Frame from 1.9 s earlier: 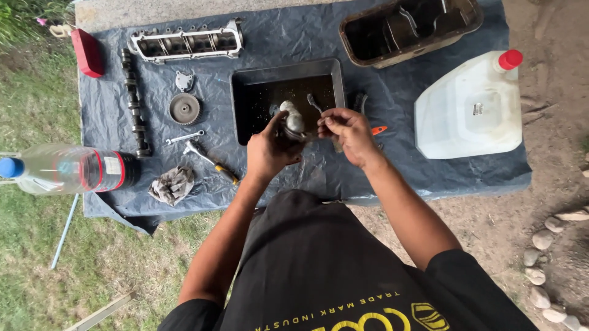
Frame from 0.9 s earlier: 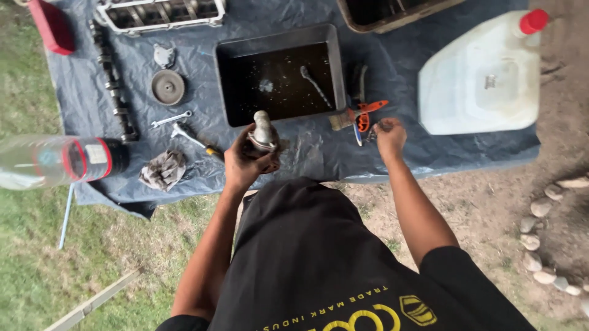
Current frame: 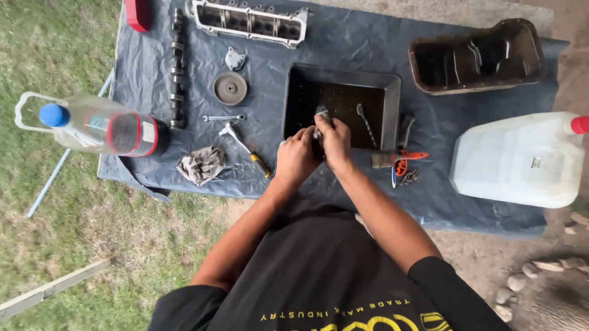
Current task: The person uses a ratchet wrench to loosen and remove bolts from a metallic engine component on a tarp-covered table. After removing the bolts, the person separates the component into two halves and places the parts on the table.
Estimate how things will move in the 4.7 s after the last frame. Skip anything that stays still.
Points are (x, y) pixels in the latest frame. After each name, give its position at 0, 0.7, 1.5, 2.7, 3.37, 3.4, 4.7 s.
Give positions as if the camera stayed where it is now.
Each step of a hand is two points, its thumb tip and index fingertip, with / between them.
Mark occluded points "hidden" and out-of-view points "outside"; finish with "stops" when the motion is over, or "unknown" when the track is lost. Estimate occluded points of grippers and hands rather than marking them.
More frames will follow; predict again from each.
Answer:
metal thermostat housing: (319, 127) (282, 114) (274, 91) (237, 103) (223, 115) (219, 110) (242, 137)
left hand: (319, 158)/(313, 129) (283, 137)/(274, 109) (288, 124)/(245, 77) (257, 112)/(251, 110) (239, 128)/(220, 114) (235, 129)/(216, 113) (216, 154)/(202, 85)
right hand: (316, 117)/(317, 128) (266, 102)/(280, 107) (269, 65)/(279, 70) (229, 72)/(235, 75) (217, 104)/(219, 87) (214, 110)/(215, 85) (270, 162)/(275, 125)

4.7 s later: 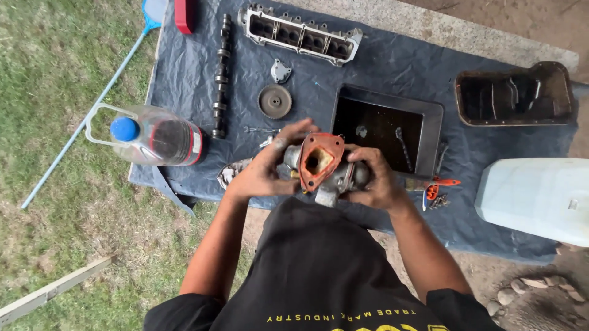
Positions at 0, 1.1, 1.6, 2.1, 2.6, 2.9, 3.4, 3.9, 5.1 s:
metal thermostat housing: (327, 169) (350, 175) (361, 175) (363, 182) (363, 182) (364, 179) (354, 171) (335, 169) (323, 168)
orange gasket: (319, 160) (352, 171) (358, 169) (349, 178) (353, 178) (351, 173) (341, 164) (322, 159) (308, 163)
left hand: (308, 187)/(304, 118) (350, 205)/(348, 140) (366, 205)/(355, 145) (344, 189)/(347, 187) (307, 154)/(308, 151) (309, 150)/(308, 142) (314, 157)/(319, 149) (322, 167)/(321, 158) (311, 149)/(313, 148)
right hand: (341, 191)/(355, 158) (371, 198)/(357, 148) (375, 188)/(366, 153) (365, 200)/(367, 163) (373, 193)/(372, 169) (365, 189)/(369, 169) (352, 182)/(361, 163) (327, 183)/(346, 161) (316, 182)/(334, 157)

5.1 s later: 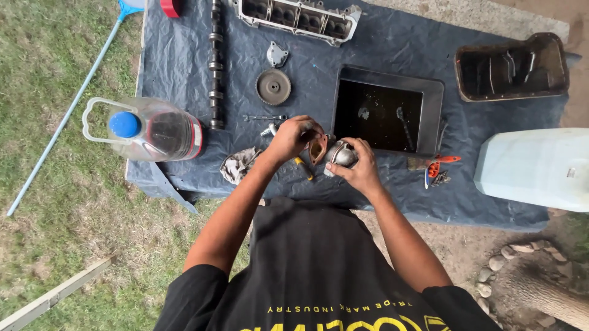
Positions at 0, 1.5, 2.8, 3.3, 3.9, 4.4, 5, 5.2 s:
metal thermostat housing: (333, 154) (342, 136) (341, 138) (338, 143) stops
orange gasket: (318, 149) (331, 125) (331, 127) (329, 131) (324, 135) (326, 133) stops
left hand: (320, 135)/(322, 133) (320, 126)/(317, 125) (309, 123)/(309, 124) (331, 137)/(329, 133) (306, 121)/(305, 125) (326, 135)/(326, 134) (324, 132)/(322, 135) (321, 132)/(321, 135)
right hand: (328, 168)/(344, 141) (333, 142)/(351, 132) (332, 142)/(350, 134) (325, 153)/(345, 135) stops

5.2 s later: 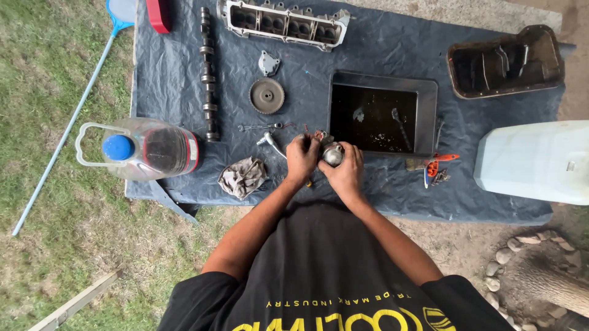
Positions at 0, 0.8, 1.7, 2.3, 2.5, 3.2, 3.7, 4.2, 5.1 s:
orange gasket: (319, 138) (292, 131) (293, 123) stops
left hand: (315, 140)/(315, 142) (283, 131)/(288, 133) (316, 140)/(317, 139) (320, 139)/(320, 136) (317, 136)/(317, 136) (319, 133)/(316, 132) (321, 129)/(321, 126) (317, 134)/(316, 133) (324, 145)/(325, 138)
right hand: (321, 163)/(339, 145) (325, 157)/(348, 144) (327, 164)/(349, 145) (325, 167)/(346, 148) (323, 167)/(345, 147) (318, 162)/(343, 146) (319, 163)/(344, 144) (326, 151)/(340, 144) (333, 160)/(356, 144)

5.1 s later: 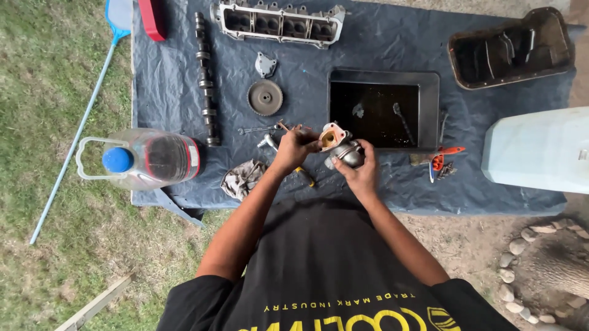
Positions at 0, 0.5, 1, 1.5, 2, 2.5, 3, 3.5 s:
metal thermostat housing: (341, 147) (337, 150) (346, 143) (333, 153) (331, 157) (337, 144) (333, 138) (339, 134)
left hand: (325, 144)/(326, 138) (316, 144)/(316, 143) (313, 143)/(314, 147) (314, 152)/(313, 151) (292, 132)/(294, 128) (320, 133)/(321, 126) (322, 126)/(322, 127) (299, 120)/(299, 111)
right hand: (335, 159)/(357, 142) (329, 164)/(351, 145) (338, 157)/(363, 140) (325, 167)/(346, 146) (326, 169)/(344, 150) (330, 156)/(346, 138) (323, 153)/(345, 132) (336, 146)/(353, 125)

